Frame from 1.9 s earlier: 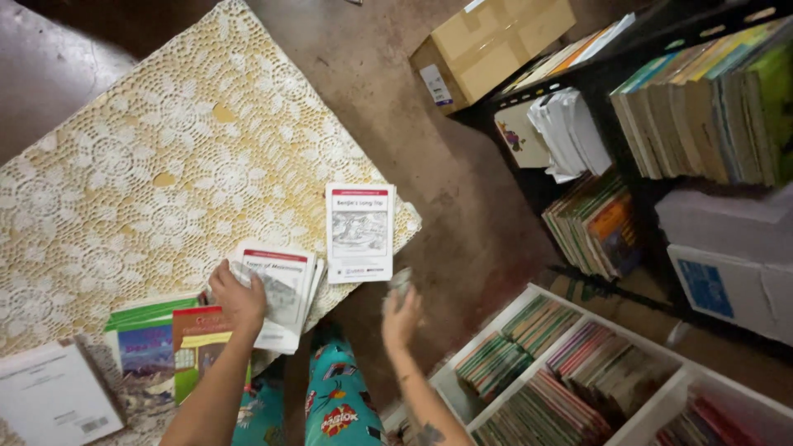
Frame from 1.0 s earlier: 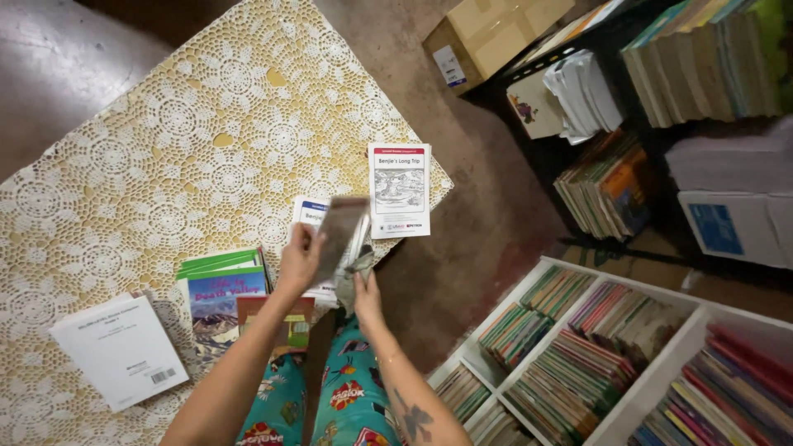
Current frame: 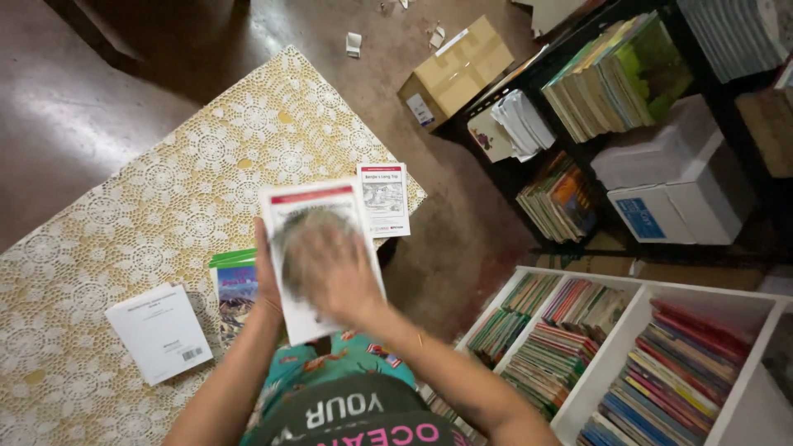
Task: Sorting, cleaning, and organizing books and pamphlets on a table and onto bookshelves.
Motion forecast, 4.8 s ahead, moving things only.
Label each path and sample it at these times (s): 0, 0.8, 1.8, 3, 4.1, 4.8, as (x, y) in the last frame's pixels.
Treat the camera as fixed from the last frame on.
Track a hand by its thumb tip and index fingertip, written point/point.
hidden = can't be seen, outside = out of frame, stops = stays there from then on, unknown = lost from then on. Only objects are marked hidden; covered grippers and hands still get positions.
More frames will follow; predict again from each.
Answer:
gray-green cleaning cloth: (310, 250) (318, 252) (405, 215) (402, 238) (379, 234) (370, 228)
red-banded Town of Makinang booklet: (322, 260) (357, 252) (389, 212) (374, 218) (376, 210) (376, 210)
left hand: (255, 220)/(316, 210) (289, 222)/(322, 237) (336, 206)/(317, 186) (355, 219)/(334, 202) (346, 244)/(333, 226) (325, 285)/(321, 258)
right hand: (303, 286)/(295, 245) (317, 294)/(295, 256) (408, 235)/(417, 200) (401, 244)/(409, 239) (383, 254)/(394, 226) (344, 320)/(339, 316)

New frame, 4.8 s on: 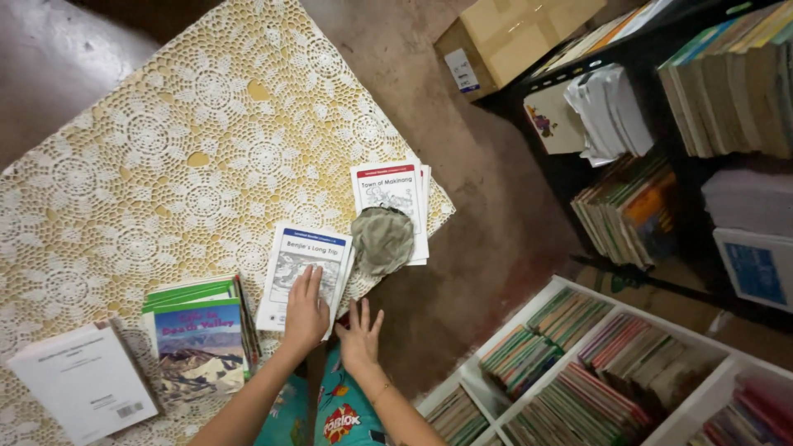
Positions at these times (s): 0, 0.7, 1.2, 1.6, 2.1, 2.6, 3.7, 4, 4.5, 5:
gray-green cleaning cloth: (382, 239) (382, 239) (382, 239) (382, 236) (399, 268) (356, 320) (303, 288) (298, 407) (407, 276) (304, 431)
blue-banded Benjie's Long Trip booklet: (305, 279) (305, 279) (305, 279) (305, 279) (303, 283) (314, 278) (352, 422) (287, 401) (350, 369) outside
red book with house illustration: hidden hidden (219, 341) (183, 349) (199, 345) stops
left hand: (320, 300)/(317, 268) (320, 358)/(320, 346) (210, 327)/(200, 310) (220, 311)/(198, 287) (275, 290)/(255, 277) (295, 310)/(291, 294) (290, 335)/(351, 310) (235, 338)/(291, 306) (283, 307)/(302, 288) (195, 353)/(307, 311)
right hand: (341, 336)/(336, 328) (329, 353)/(328, 353) (310, 307)/(326, 266) (368, 267)/(375, 232) (411, 279)/(416, 269) (365, 323)/(368, 313) (300, 306)/(288, 274) outside/(279, 381) (387, 297)/(396, 254) outside/(287, 410)

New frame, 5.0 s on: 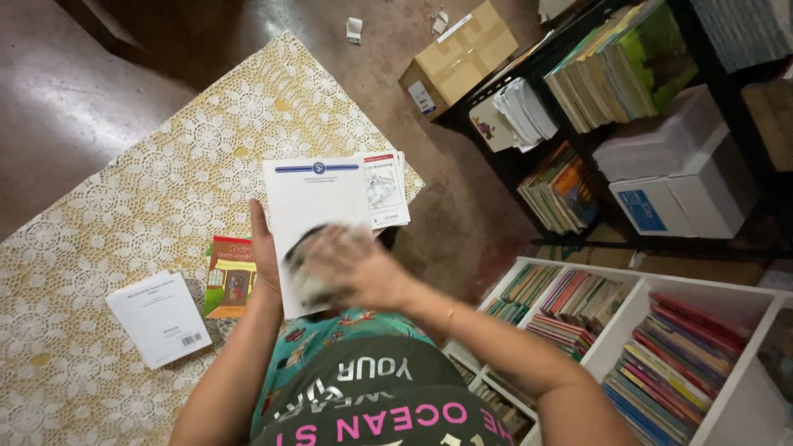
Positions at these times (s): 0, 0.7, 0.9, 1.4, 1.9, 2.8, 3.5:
gray-green cleaning cloth: (317, 264) (344, 214) (350, 203) (402, 200) (401, 193) (396, 207) (343, 240)
blue-banded Benjie's Long Trip booklet: (321, 233) (326, 225) (338, 198) (373, 199) (376, 192) (370, 182) (370, 182)
left hand: (251, 199)/(317, 184) (274, 193)/(328, 177) (331, 192)/(332, 172) (357, 203)/(339, 189) (349, 219)/(342, 211) (306, 226)/(289, 212) (282, 252)/(267, 245)
right hand: (327, 305)/(305, 262) (343, 245)/(338, 229) (358, 206)/(334, 202) (393, 217)/(396, 201) (396, 204)/(405, 193) (394, 221)/(406, 207) (339, 245)/(350, 235)

